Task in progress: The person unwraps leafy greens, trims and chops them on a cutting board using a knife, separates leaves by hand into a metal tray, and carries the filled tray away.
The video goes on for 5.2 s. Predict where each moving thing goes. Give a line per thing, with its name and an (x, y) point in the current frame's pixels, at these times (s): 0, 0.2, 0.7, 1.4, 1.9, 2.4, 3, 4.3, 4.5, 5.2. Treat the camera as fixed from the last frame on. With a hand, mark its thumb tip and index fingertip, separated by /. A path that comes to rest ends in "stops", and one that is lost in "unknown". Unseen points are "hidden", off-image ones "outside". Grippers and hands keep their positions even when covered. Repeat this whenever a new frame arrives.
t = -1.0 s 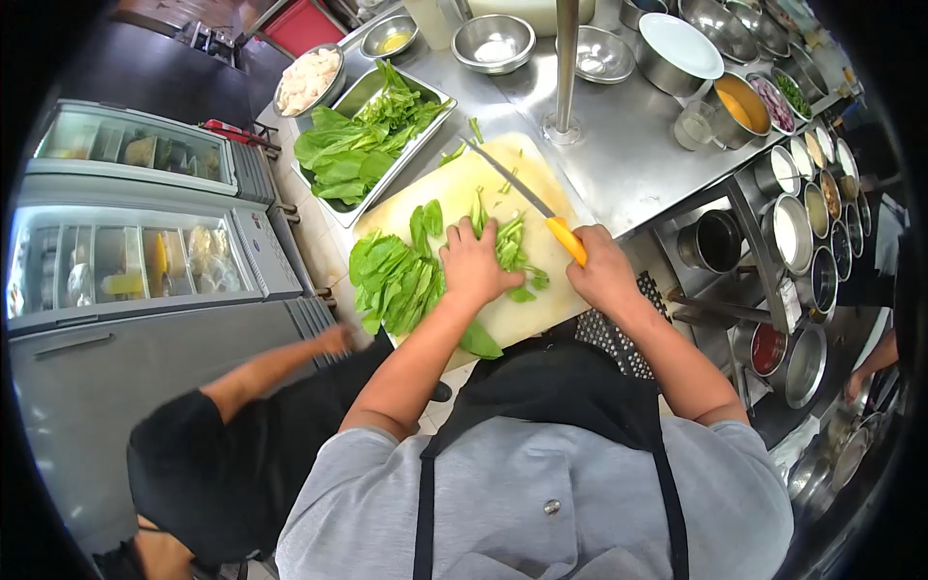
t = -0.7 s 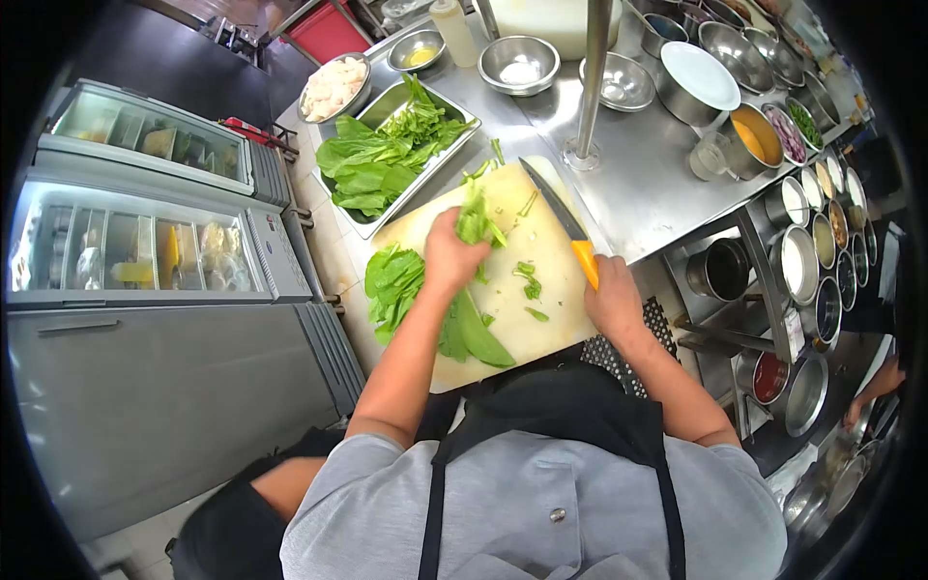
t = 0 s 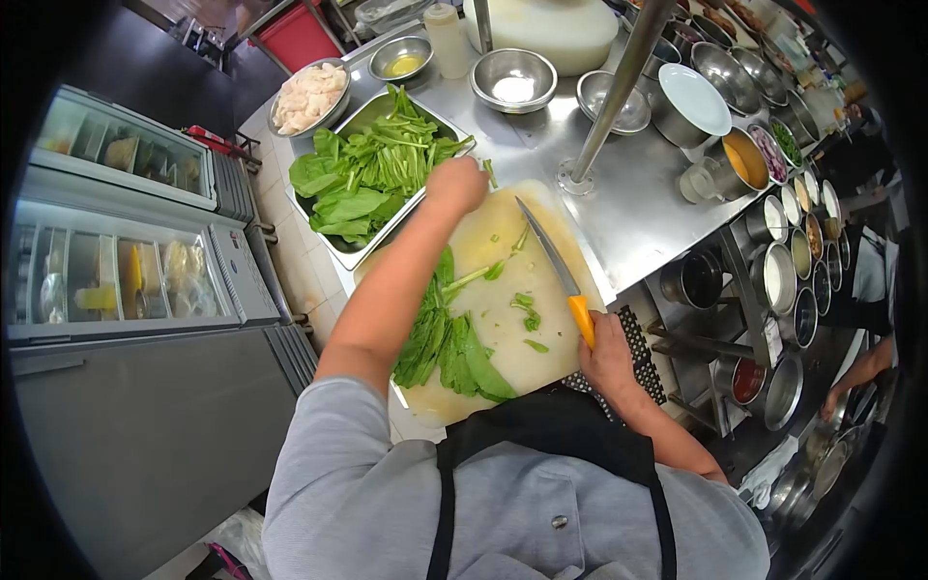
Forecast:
yellow-handled knife: (560, 267) (567, 272) (586, 275) (552, 258) (553, 259) (521, 307) (541, 262) stops
bunch of cut green leaves: (442, 342) (442, 342) (442, 342) (460, 361) (343, 178) (364, 173) hidden hidden hidden hidden
handful of green vegetable scraps: (522, 306) (522, 306) (522, 306) (522, 306) (522, 306) (473, 295) (525, 305) (516, 302) (512, 309) (519, 338)
left hand: (488, 174)/(468, 174) (515, 174)/(474, 157) (482, 198)/(486, 188) (481, 373)/(433, 316) (349, 169)/(337, 166) (423, 261)/(409, 242) (557, 329)/(539, 297) (573, 342)/(561, 296) (567, 343)/(565, 313) (562, 369)/(560, 348)
right hand: (587, 339)/(592, 312) (593, 346)/(599, 320) (611, 350)/(619, 327) (588, 320)/(589, 295) (588, 325)/(590, 296) (579, 359)/(566, 325) (580, 391)/(578, 379) (563, 322)/(563, 313) (564, 320)/(564, 311) (585, 343)/(580, 329)

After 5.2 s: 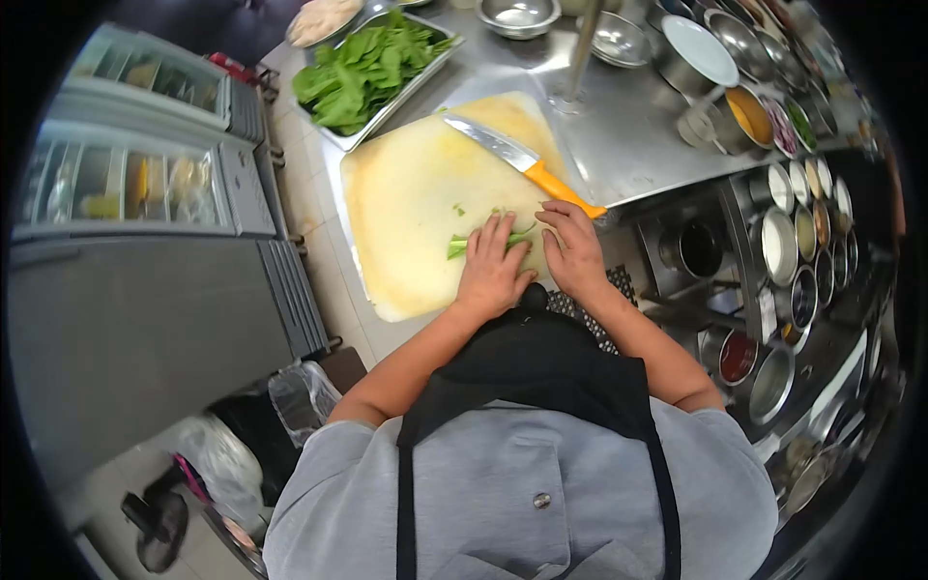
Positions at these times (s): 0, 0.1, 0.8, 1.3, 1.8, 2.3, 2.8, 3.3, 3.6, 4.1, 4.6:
rectangular metal tray of greens: (376, 74) (376, 74) (376, 74) (376, 74) (376, 74) (376, 74) (351, 107) (252, 118) (230, 86) (224, 49) (240, 12)
handful of green vegetable scraps: (490, 241) (488, 235) (465, 263) (349, 370) (275, 237) hidden hidden hidden hidden hidden hidden
left hand: (527, 267)/(525, 242) (525, 265)/(517, 232) (465, 292)/(485, 288) (318, 356)/(318, 356) (218, 245)/(244, 236) (294, 109)/(296, 119) (283, 120)/(287, 119) (224, 117)/(230, 114) (211, 99)/(214, 99) (196, 66)/(197, 68) (211, 29)/(214, 30)
right hand: (549, 234)/(544, 216) (534, 231)/(527, 214) (455, 282)/(448, 261) (307, 392)/(300, 383) (220, 261)/(233, 267) (295, 69)/(298, 65) (403, 59)/(418, 58) (262, 100)/(272, 97) (226, 61)/(244, 59) (212, 16)/(214, 17) outside

